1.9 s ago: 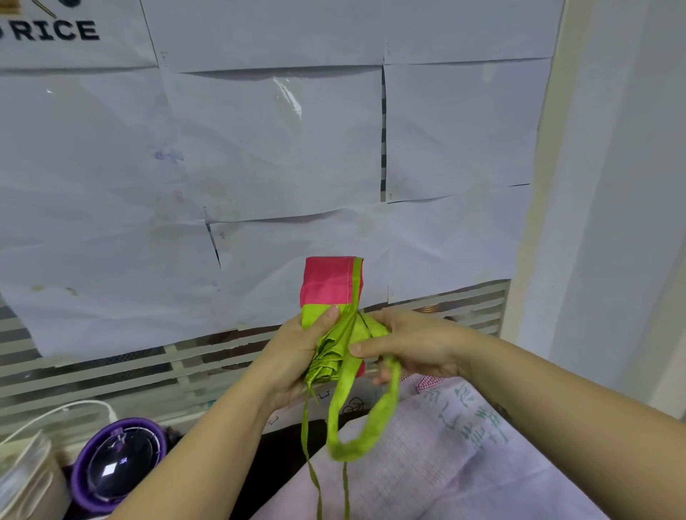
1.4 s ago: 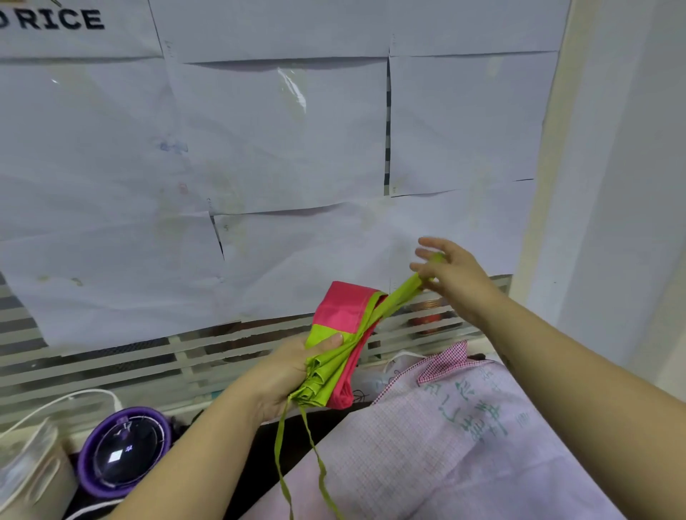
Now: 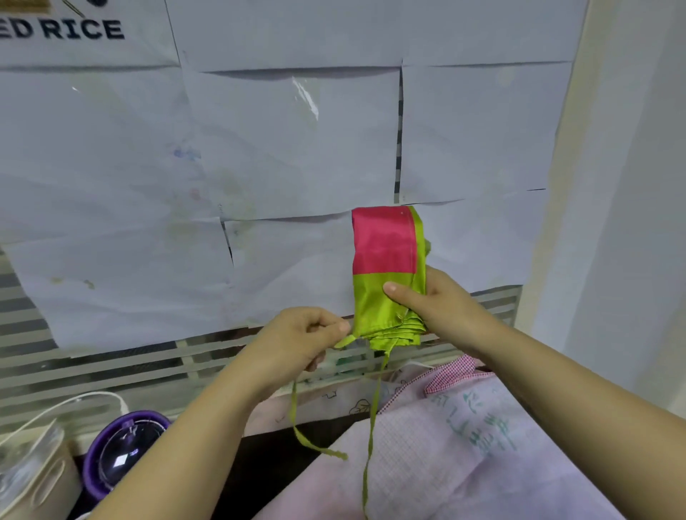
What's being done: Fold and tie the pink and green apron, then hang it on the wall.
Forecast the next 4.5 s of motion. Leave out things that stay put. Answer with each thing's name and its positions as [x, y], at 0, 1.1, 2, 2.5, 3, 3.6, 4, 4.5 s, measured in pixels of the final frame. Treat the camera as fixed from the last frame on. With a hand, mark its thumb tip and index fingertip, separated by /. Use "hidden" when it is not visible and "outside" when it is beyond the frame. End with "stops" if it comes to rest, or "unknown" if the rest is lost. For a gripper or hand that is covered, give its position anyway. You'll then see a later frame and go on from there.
pink and green apron: [387, 274] [366, 392] [357, 385] [334, 327] [363, 342] [391, 499] outside outside
left hand: [348, 324]/[349, 334] [366, 352]/[359, 374] [366, 373]/[369, 375] [340, 314]/[353, 322] [369, 348]/[384, 331] [381, 488]/[397, 472] outside outside/[336, 519]
right hand: [382, 283]/[372, 274] [393, 347]/[365, 347] [392, 331]/[419, 338] [370, 316]/[360, 310] [384, 300]/[378, 350] [394, 497]/[380, 464] outside/[369, 519] outside

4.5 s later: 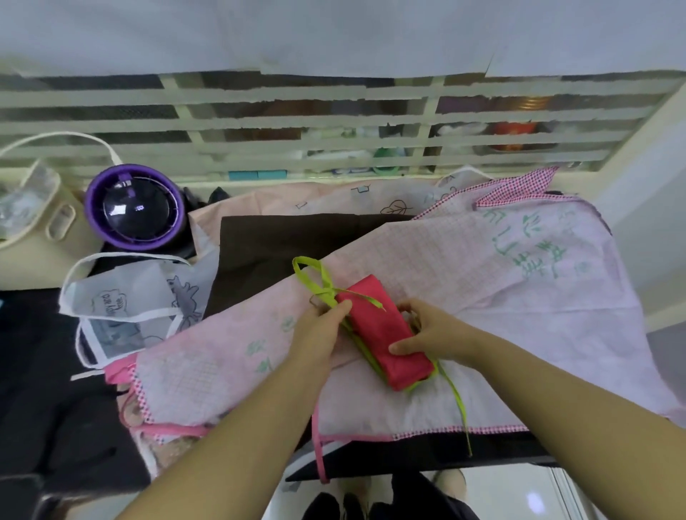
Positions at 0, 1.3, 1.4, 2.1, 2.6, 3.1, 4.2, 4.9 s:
pink and green apron: [384, 332] [407, 322] [406, 320] [403, 317] [404, 319] [407, 327] [406, 321] [406, 295]
left hand: [352, 304]/[354, 302] [339, 288]/[319, 315] [348, 323]/[336, 356] [352, 336]/[347, 356] [399, 276]/[408, 293] [418, 296]/[419, 309] [402, 286]/[425, 299] [388, 285]/[390, 291]
right hand: [387, 352]/[387, 313] [406, 338]/[415, 301] [405, 336]/[415, 301] [402, 334]/[414, 302] [395, 336]/[406, 303] [420, 328]/[413, 300] [445, 283]/[443, 286] [445, 276]/[440, 286]

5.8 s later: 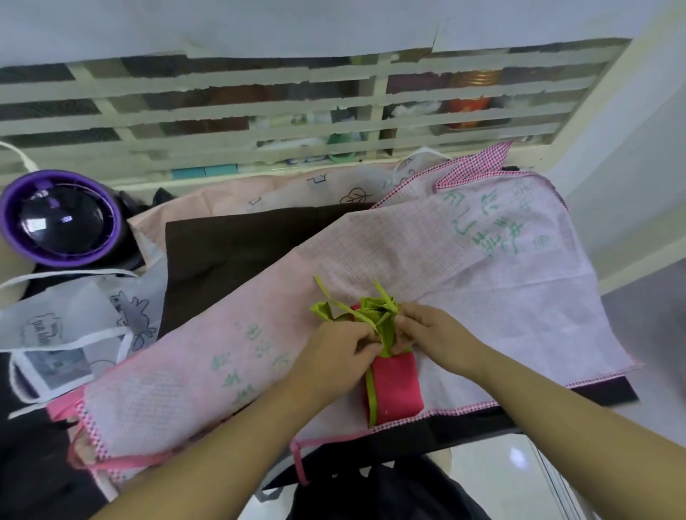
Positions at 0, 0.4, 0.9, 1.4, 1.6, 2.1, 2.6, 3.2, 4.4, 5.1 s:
pink and green apron: [386, 360] [393, 362] [395, 382] [401, 371] [401, 370] [398, 370] [400, 355] [406, 366] [400, 366] [407, 372]
left hand: [382, 343]/[375, 350] [393, 334]/[393, 339] [410, 368]/[403, 364] [399, 344]/[405, 361] [396, 344]/[404, 366] [391, 352]/[407, 367] [400, 351]/[417, 363] [402, 356]/[413, 333] [386, 329]/[399, 356] [411, 347]/[414, 358]
right hand: [395, 316]/[388, 333] [432, 329]/[427, 353] [373, 354]/[366, 361] [391, 334]/[388, 351] [403, 325]/[394, 325] [411, 384]/[417, 387] [411, 376]/[409, 382] [408, 348]/[396, 348] [441, 347]/[439, 356] [415, 342]/[402, 333]

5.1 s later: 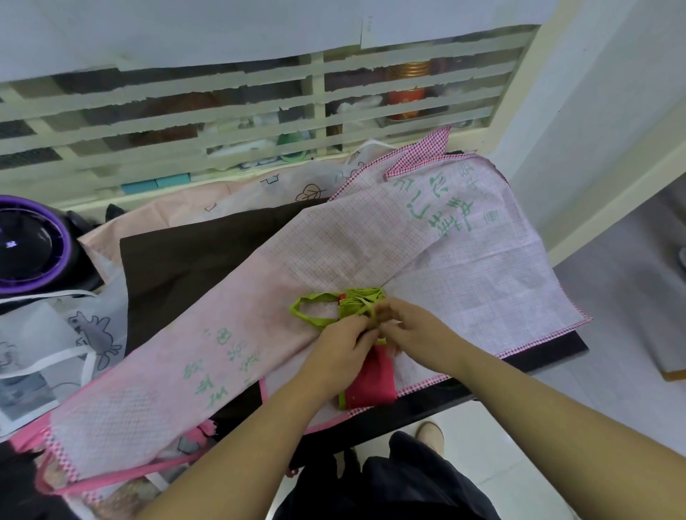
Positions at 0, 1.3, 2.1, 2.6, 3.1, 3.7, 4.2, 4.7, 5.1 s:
pink and green apron: [373, 352] [372, 355] [369, 352] [374, 352] [365, 355] [370, 352] [407, 170] outside outside
left hand: [375, 328]/[379, 338] [369, 340]/[376, 332] [360, 339]/[365, 336] [375, 337]/[369, 343] [329, 351]/[331, 344] [348, 298]/[361, 307] outside unknown
right hand: [378, 322]/[365, 316] [371, 329]/[370, 332] [371, 339]/[370, 343] [374, 334]/[371, 341] [391, 337]/[392, 344] [359, 328]/[376, 310] [396, 163]/[387, 122] unknown

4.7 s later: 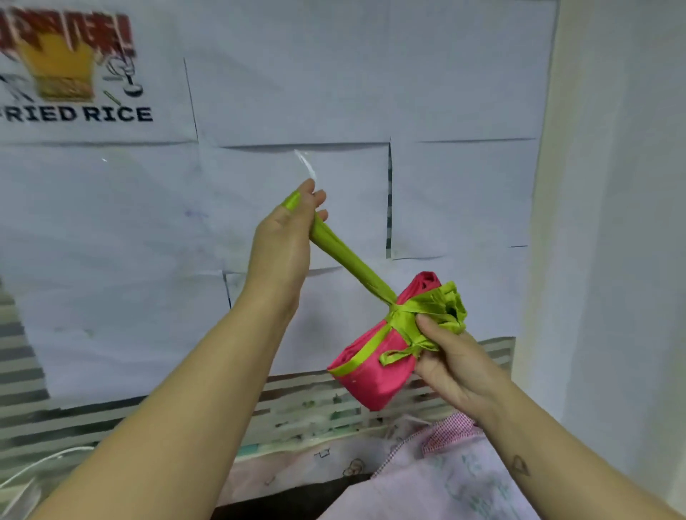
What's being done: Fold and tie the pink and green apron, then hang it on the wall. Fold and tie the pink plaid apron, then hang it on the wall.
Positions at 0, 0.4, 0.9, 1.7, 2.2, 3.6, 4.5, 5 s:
pink and green apron: [396, 338] [368, 322] [299, 244] [378, 45] [377, 83] hidden hidden [395, 57]
pink plaid apron: [445, 482] [445, 482] hidden hidden hidden outside [408, 497] [496, 378]
left hand: [307, 190]/[317, 177] [357, 169]/[371, 175] [344, 72]/[356, 86] outside outside outside [343, 366]/[353, 343] [305, 266]/[298, 271]
right hand: [416, 327]/[397, 306] [377, 315]/[373, 297] [302, 116]/[323, 98] outside outside [419, 519]/[434, 463] [378, 397]/[386, 383] [454, 289]/[463, 283]

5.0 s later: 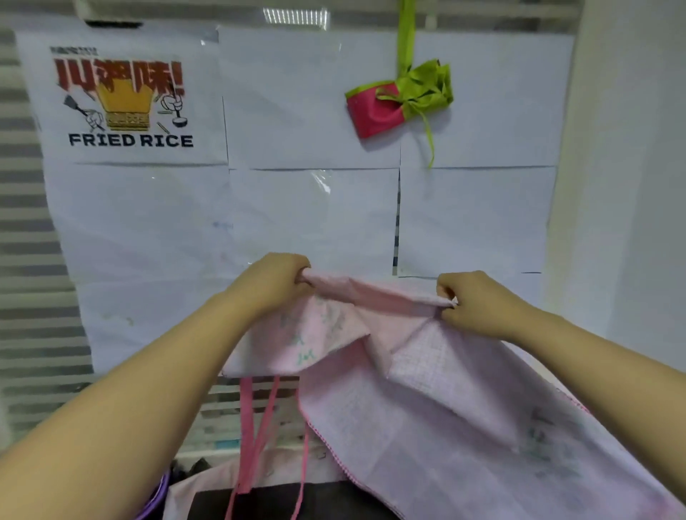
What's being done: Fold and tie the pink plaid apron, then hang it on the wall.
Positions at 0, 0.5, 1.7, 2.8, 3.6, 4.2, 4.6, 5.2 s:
pink plaid apron: [439, 397] [348, 404] [345, 388] [332, 411] [304, 429] [269, 392] [315, 377] [414, 387]
left hand: [307, 281]/[299, 285] [320, 274]/[354, 276] [287, 238]/[293, 227] [306, 230]/[318, 224] [255, 267]/[259, 209] [239, 197]/[232, 151] [225, 254]/[209, 225] [362, 378]/[360, 389]
right hand: [445, 314]/[451, 308] [351, 358]/[348, 335] [345, 337]/[346, 332] [365, 390]/[365, 345] [351, 334]/[334, 326] [294, 346]/[263, 378] [371, 274]/[370, 277] [408, 232]/[407, 241]

